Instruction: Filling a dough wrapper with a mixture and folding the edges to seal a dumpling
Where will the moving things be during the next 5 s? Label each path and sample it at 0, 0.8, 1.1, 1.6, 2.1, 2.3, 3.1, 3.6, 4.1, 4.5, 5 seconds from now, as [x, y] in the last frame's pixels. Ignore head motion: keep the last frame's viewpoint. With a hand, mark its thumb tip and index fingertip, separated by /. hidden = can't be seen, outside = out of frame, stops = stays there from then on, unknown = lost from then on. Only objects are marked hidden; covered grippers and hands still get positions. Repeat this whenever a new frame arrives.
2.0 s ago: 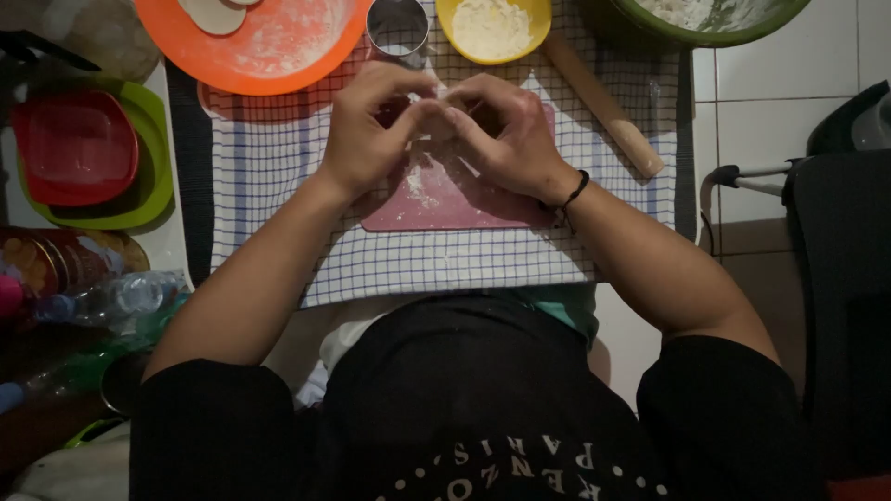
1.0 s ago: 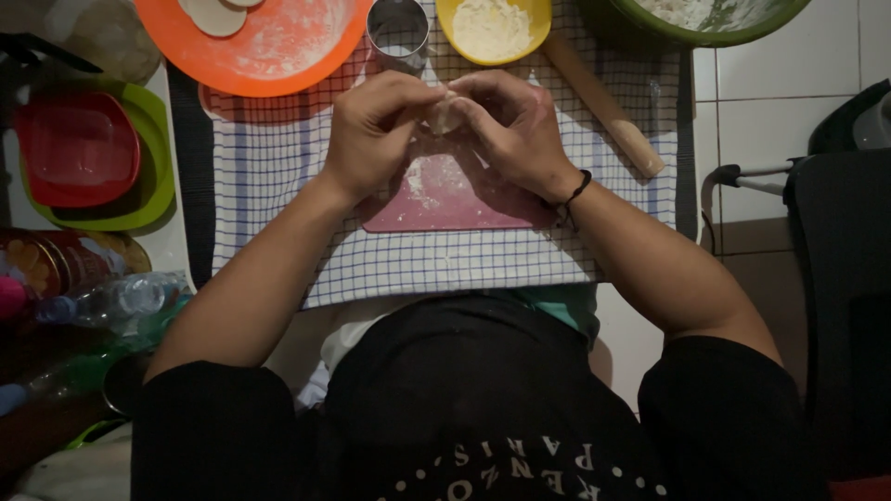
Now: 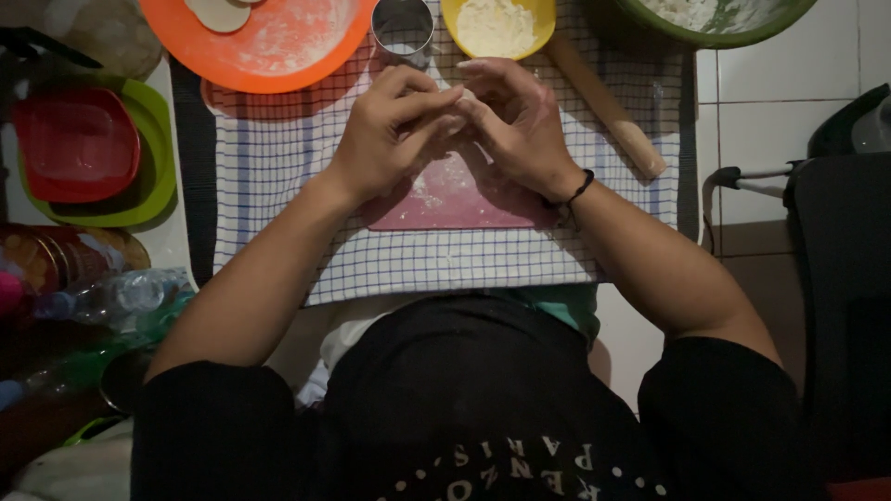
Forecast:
left hand: [453, 125]/[464, 97] [443, 109]/[445, 100] [449, 112]/[448, 97] [443, 107]/[440, 97] [438, 114]/[442, 108] [443, 113]/[444, 106] [452, 121]/[450, 121] [435, 107]/[439, 103] [444, 106]/[450, 98] [437, 107]/[439, 99] [447, 120]/[449, 111]
right hand: [460, 107]/[460, 70] [459, 115]/[454, 96] [457, 119]/[444, 91] [452, 119]/[451, 90] [454, 119]/[452, 118] [455, 120]/[449, 115] [457, 134]/[441, 80] [443, 142]/[438, 79] [454, 125]/[449, 69] [448, 127]/[449, 77] [453, 133]/[443, 75]

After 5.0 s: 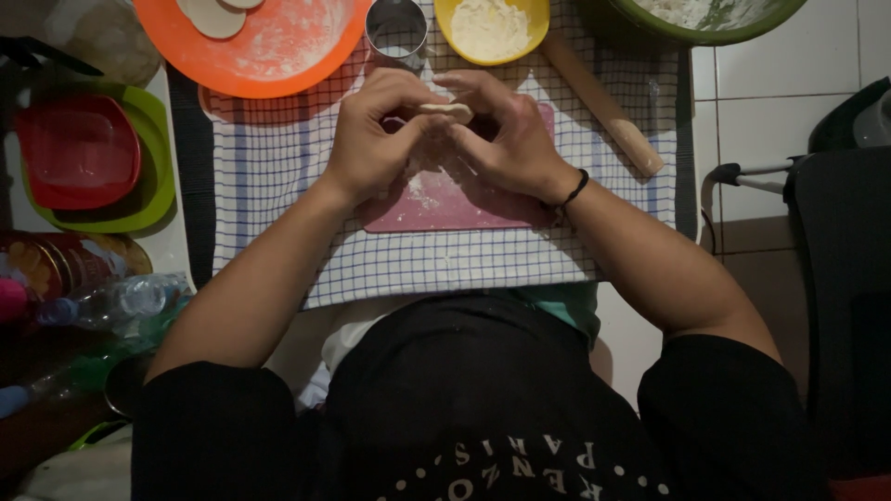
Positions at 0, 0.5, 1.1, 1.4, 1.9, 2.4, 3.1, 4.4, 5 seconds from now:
small piece of white dough: [445, 113] [442, 100] [446, 95] [445, 107] [439, 109] [437, 99] [430, 106] [453, 106] [445, 89]
left hand: [444, 120]/[446, 110] [438, 112]/[441, 92] [431, 99]/[434, 93] [444, 125]/[445, 91] [439, 118]/[439, 112] [444, 113]/[437, 93] [443, 117]/[436, 112] [445, 124]/[440, 112] [419, 91]/[429, 88]
right hand: [450, 132]/[439, 75] [450, 127]/[442, 72] [442, 127]/[449, 59] [446, 132]/[443, 65] [442, 136]/[433, 86] [447, 123]/[443, 77] [447, 132]/[444, 87] [451, 121]/[451, 105] [463, 112]/[456, 59]

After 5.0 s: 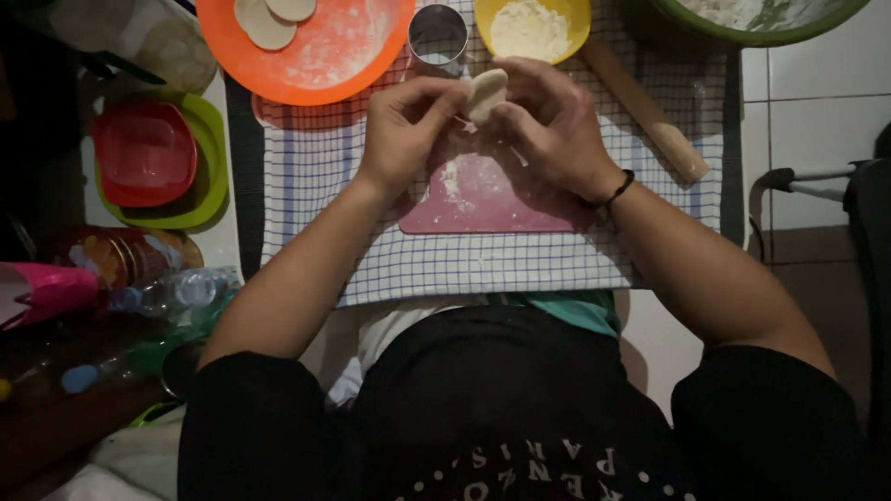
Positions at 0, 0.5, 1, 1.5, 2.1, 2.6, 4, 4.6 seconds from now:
small piece of white dough: [484, 95] [479, 105] [488, 109] [489, 100] [483, 104] [480, 103] [479, 112] [481, 111]
left hand: [460, 96]/[470, 93] [469, 107]/[476, 91] [474, 118]/[482, 109] [469, 116]/[484, 91] [484, 122]/[483, 97] [477, 108]/[476, 100] [487, 142]/[494, 85] [472, 128]/[481, 100]
right hand: [502, 116]/[496, 64] [488, 147]/[475, 78] [494, 125]/[489, 92] [500, 108]/[494, 88] [495, 116]/[492, 103] [499, 126]/[491, 101] [491, 128]/[492, 104] [491, 139]/[480, 90]

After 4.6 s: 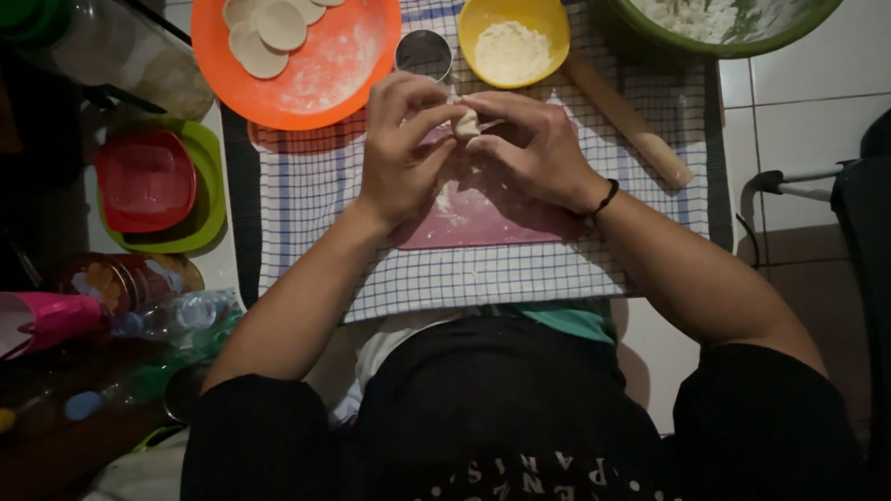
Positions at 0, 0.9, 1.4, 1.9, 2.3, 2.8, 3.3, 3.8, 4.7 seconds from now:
left hand: [459, 139]/[465, 112] [470, 144]/[464, 120] [474, 140]/[463, 112] [480, 146]/[473, 111] [470, 139]/[465, 107] [477, 144]/[470, 111] [468, 136]/[469, 109] [462, 123]/[462, 99] [471, 137]/[473, 118]
right hand: [478, 149]/[465, 102] [478, 130]/[470, 114] [480, 138]/[465, 108] [479, 127]/[473, 118] [479, 138]/[462, 105] [480, 129]/[470, 113] [484, 126]/[473, 104] [480, 128]/[466, 82] [481, 130]/[473, 116]

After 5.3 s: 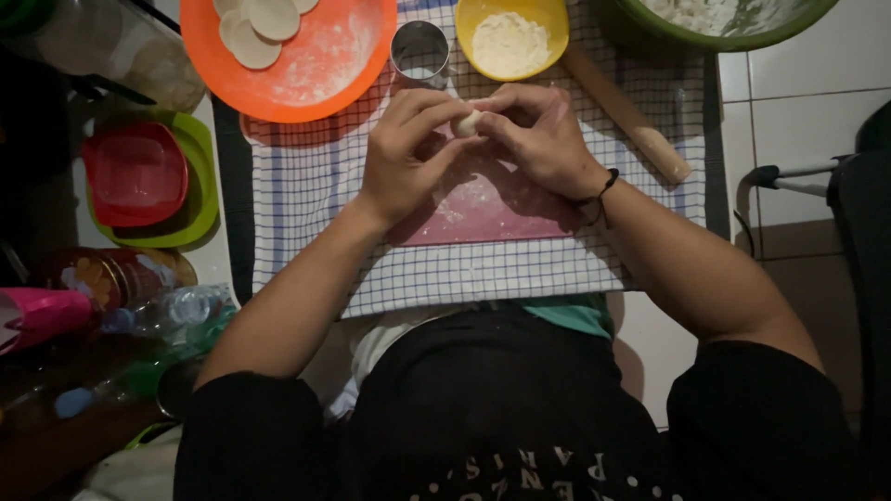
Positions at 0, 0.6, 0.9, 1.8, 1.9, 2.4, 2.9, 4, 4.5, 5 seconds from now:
small piece of white dough: [468, 122] [465, 114] [467, 118] [467, 115] [469, 124] [486, 126] [484, 126] hidden [481, 147] [480, 150]
left hand: [470, 143]/[468, 111] [466, 138]/[461, 94] [463, 137]/[463, 105] [461, 135]/[462, 105] [472, 138]/[463, 115] [439, 112]/[432, 74] [420, 97]/[427, 68] [430, 104]/[448, 91] [422, 99]/[438, 88] [425, 101]/[444, 92]
right hand: [481, 125]/[472, 115] [478, 123]/[464, 104] [479, 125]/[467, 106] [483, 114]/[464, 102] [482, 122]/[463, 71] [475, 131]/[471, 111] [475, 125]/[454, 121] [477, 135]/[453, 146] [461, 153]/[446, 152] [498, 107]/[511, 167]

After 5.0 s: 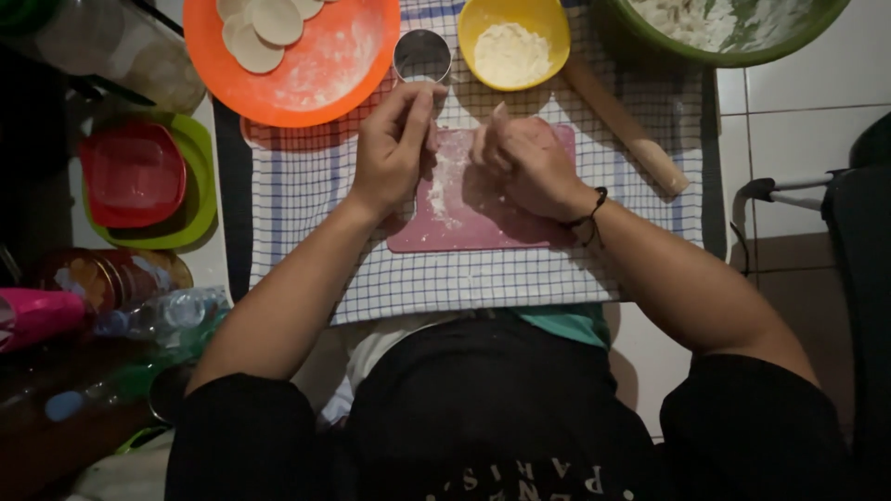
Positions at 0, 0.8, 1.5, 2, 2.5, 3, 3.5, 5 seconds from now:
right hand: [500, 109]/[512, 168] [462, 170]/[451, 151] [502, 117]/[526, 168] [469, 143]/[439, 116] [466, 148]/[449, 149] [480, 137]/[503, 185] [456, 170]/[446, 139] [461, 144]/[439, 113]

